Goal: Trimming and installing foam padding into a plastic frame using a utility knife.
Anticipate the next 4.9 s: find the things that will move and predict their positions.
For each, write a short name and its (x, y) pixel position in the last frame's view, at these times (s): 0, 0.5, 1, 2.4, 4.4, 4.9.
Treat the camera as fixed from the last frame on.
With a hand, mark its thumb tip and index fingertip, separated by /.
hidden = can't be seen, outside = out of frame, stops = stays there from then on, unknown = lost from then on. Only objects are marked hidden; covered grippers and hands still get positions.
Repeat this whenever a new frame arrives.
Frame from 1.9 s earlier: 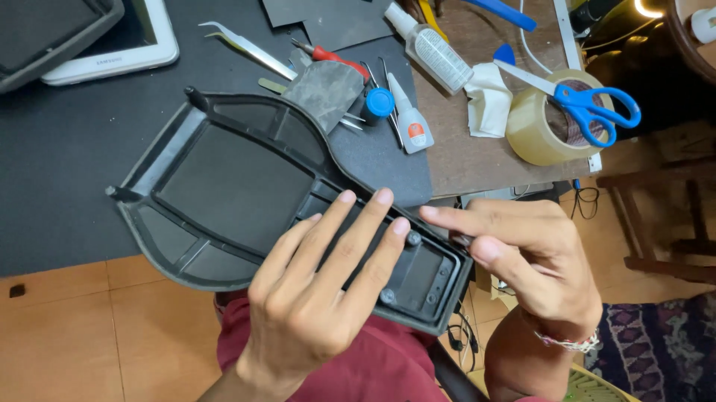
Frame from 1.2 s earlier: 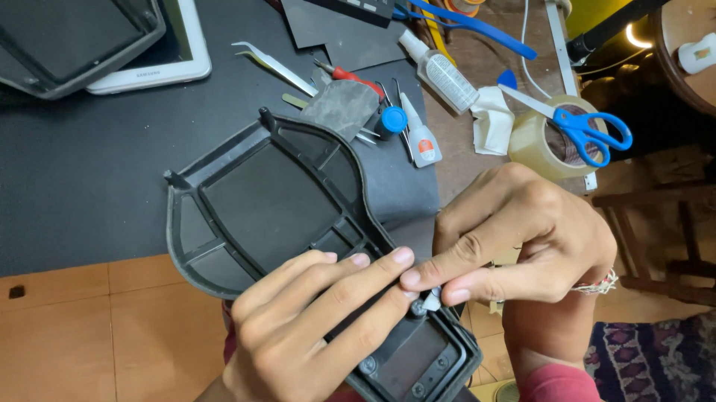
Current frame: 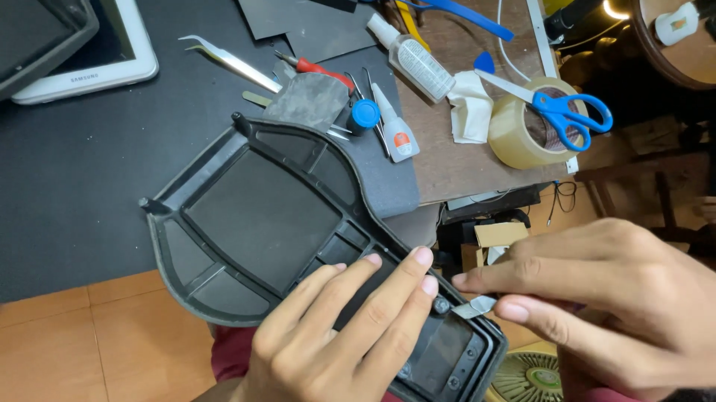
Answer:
black plastic Sony speaker grille frame: (304, 240) (293, 241) (291, 237) (308, 243) (311, 262) (316, 262)
slim utility knife: (492, 301) (461, 311) (451, 313) (457, 328) hidden hidden
left hand: (420, 299)/(425, 288) (387, 316)/(407, 301) (396, 307)/(396, 304) (403, 313)/(403, 314) (432, 312)/(432, 303) (434, 304)/(434, 308)
right hand: (503, 307)/(448, 280) (461, 317)/(424, 306) (451, 317)/(411, 315) (471, 327)/(452, 331) unknown

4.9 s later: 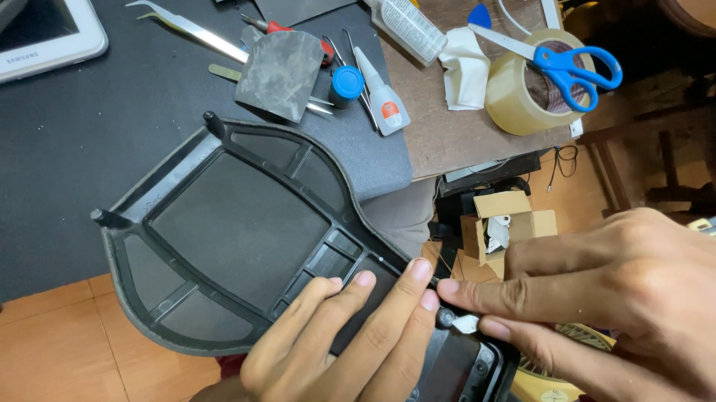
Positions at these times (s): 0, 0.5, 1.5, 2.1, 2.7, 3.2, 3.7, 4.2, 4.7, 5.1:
black plastic Sony speaker grille frame: (285, 262) (283, 258) (288, 258) (287, 257) (281, 259) (282, 261) (273, 260) (277, 258) (254, 260) (232, 255)
slim utility knife: hidden (468, 321) (463, 315) (468, 321) (460, 323) (463, 329) (453, 311) (452, 318) (453, 321) (456, 300)
left hand: (421, 305)/(423, 307) (410, 313)/(424, 294) (417, 312)/(424, 292) (417, 318)/(426, 298) (411, 312)/(421, 299) (406, 316)/(420, 296) (404, 298)/(412, 287) (399, 312)/(409, 299) (391, 299)/(402, 290) (392, 278)/(402, 271)

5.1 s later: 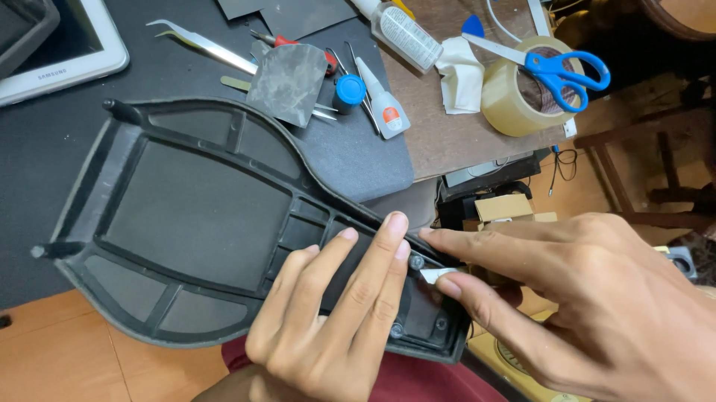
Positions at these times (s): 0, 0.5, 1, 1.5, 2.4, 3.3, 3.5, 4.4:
black plastic Sony speaker grille frame: (246, 232) (229, 230) (224, 230) (220, 232) (231, 226) (226, 227) (237, 221) (246, 207)
slim utility knife: (452, 275) (451, 273) (453, 280) (451, 280) (453, 282) (454, 289) stops
left hand: (392, 251)/(401, 247) (399, 255)/(408, 248) (404, 262)/(407, 253) (400, 269)/(407, 253) (406, 284)/(413, 271) (409, 279)/(414, 268) (408, 282)/(412, 271) (408, 301)/(414, 282)
right hand: (447, 289)/(417, 231) (449, 285)/(415, 233) (450, 290)/(415, 239) (449, 296)/(417, 243) (458, 293)/(416, 259) (453, 298)/(434, 263) (452, 303)/(423, 262) (458, 299)/(427, 274)

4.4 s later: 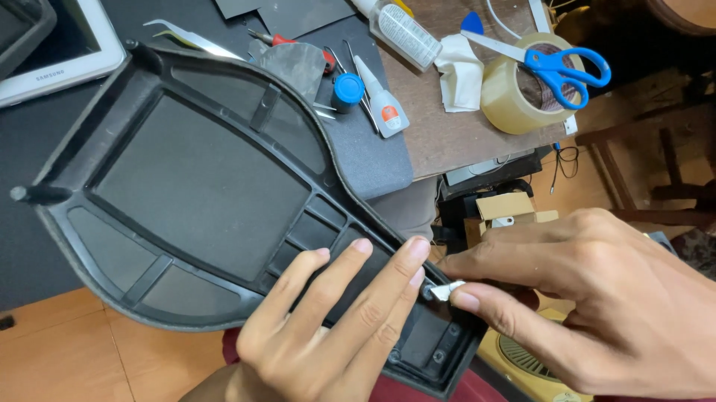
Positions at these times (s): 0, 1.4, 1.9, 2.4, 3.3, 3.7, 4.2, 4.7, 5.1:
black plastic Sony speaker grille frame: (248, 207) (255, 231) (255, 227) (267, 243) (293, 264) (292, 258) (294, 229) (269, 214) (288, 286)
slim utility knife: (456, 289) (472, 249) (464, 231) (464, 186) (466, 156) (464, 152) (473, 138) (483, 141) (442, 162)
left hand: (411, 299)/(416, 280) (385, 234)/(386, 218) (389, 272)/(397, 251) (313, 241)/(327, 207) (382, 185)/(413, 176) (378, 163)/(374, 184) (361, 229)/(341, 204) (371, 293)/(370, 267) (355, 216)/(362, 188)
right hand: (460, 296)/(429, 272) (419, 259)/(396, 227) (422, 231)/(394, 213) (428, 187)/(397, 188) (432, 160)/(401, 167) (432, 157)/(399, 168) (443, 138)/(406, 154) (450, 137)/(414, 146) (413, 161)/(385, 175)

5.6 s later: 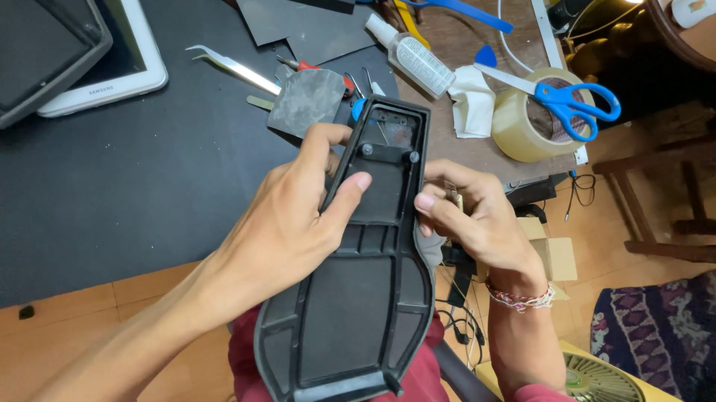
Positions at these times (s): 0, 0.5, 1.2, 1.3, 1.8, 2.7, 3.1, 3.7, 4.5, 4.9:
black plastic Sony speaker grille frame: (356, 262) (381, 235) (366, 187) (365, 187) (373, 168) (389, 228) (400, 240) (402, 229) (372, 215) (380, 225)
slim utility knife: (455, 200) (454, 206) (483, 182) (488, 177) (508, 171) (547, 159) (541, 152) (541, 153) (517, 167) (535, 186)
left hand: (366, 180)/(356, 152) (355, 180)/(370, 140) (357, 163)/(353, 113) (380, 200)/(358, 122) (366, 178)/(301, 140) (326, 194)/(343, 161) (357, 256)/(392, 235) (362, 237)/(393, 198) (333, 166)/(360, 167) (319, 139)/(364, 142)
right hand: (418, 199)/(406, 189) (409, 214)/(435, 227) (438, 202)/(467, 204) (437, 195)/(468, 199) (435, 203)/(441, 193) (504, 180)/(489, 101) (517, 162)/(475, 111) (508, 153)/(469, 156) (484, 165)/(466, 133) (492, 196)/(518, 93)

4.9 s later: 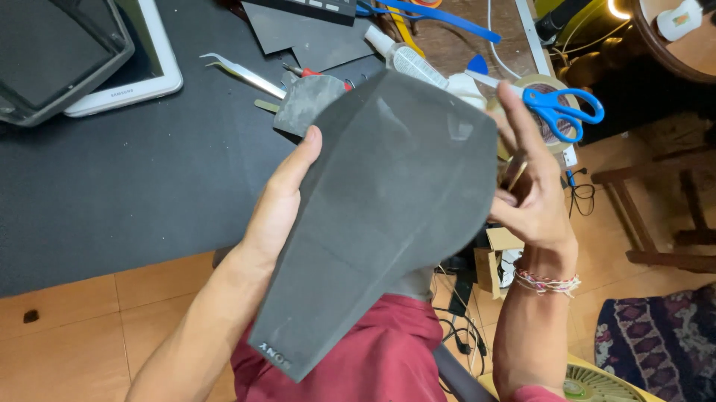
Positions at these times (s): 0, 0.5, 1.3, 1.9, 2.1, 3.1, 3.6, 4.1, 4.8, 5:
black plastic Sony speaker grille frame: (375, 212) (377, 202) (362, 205) (359, 240) (320, 237) (273, 236) (278, 233) (278, 234) (280, 195) (277, 180)
slim utility knife: (516, 175) (534, 170) (496, 183) (447, 189) (448, 189) (443, 187) (445, 186) (445, 185) (440, 153) (422, 148)
left hand: (320, 132)/(360, 137) (345, 216)/(403, 234) (312, 176)/(327, 156) (335, 211)/(330, 188) (291, 199)/(308, 179) (329, 266)/(341, 185) (330, 270)/(338, 183) (339, 252)/(345, 166) (349, 154)/(371, 127) (348, 155)/(368, 126)
right hand: (478, 185)/(498, 91) (492, 149)/(528, 188) (467, 178)/(450, 171) (408, 180)/(414, 189) (406, 183)/(404, 152) (394, 188)/(401, 177) (396, 190)/(404, 177) (395, 187)/(402, 175) (432, 154)/(421, 141) (421, 149)/(417, 148)

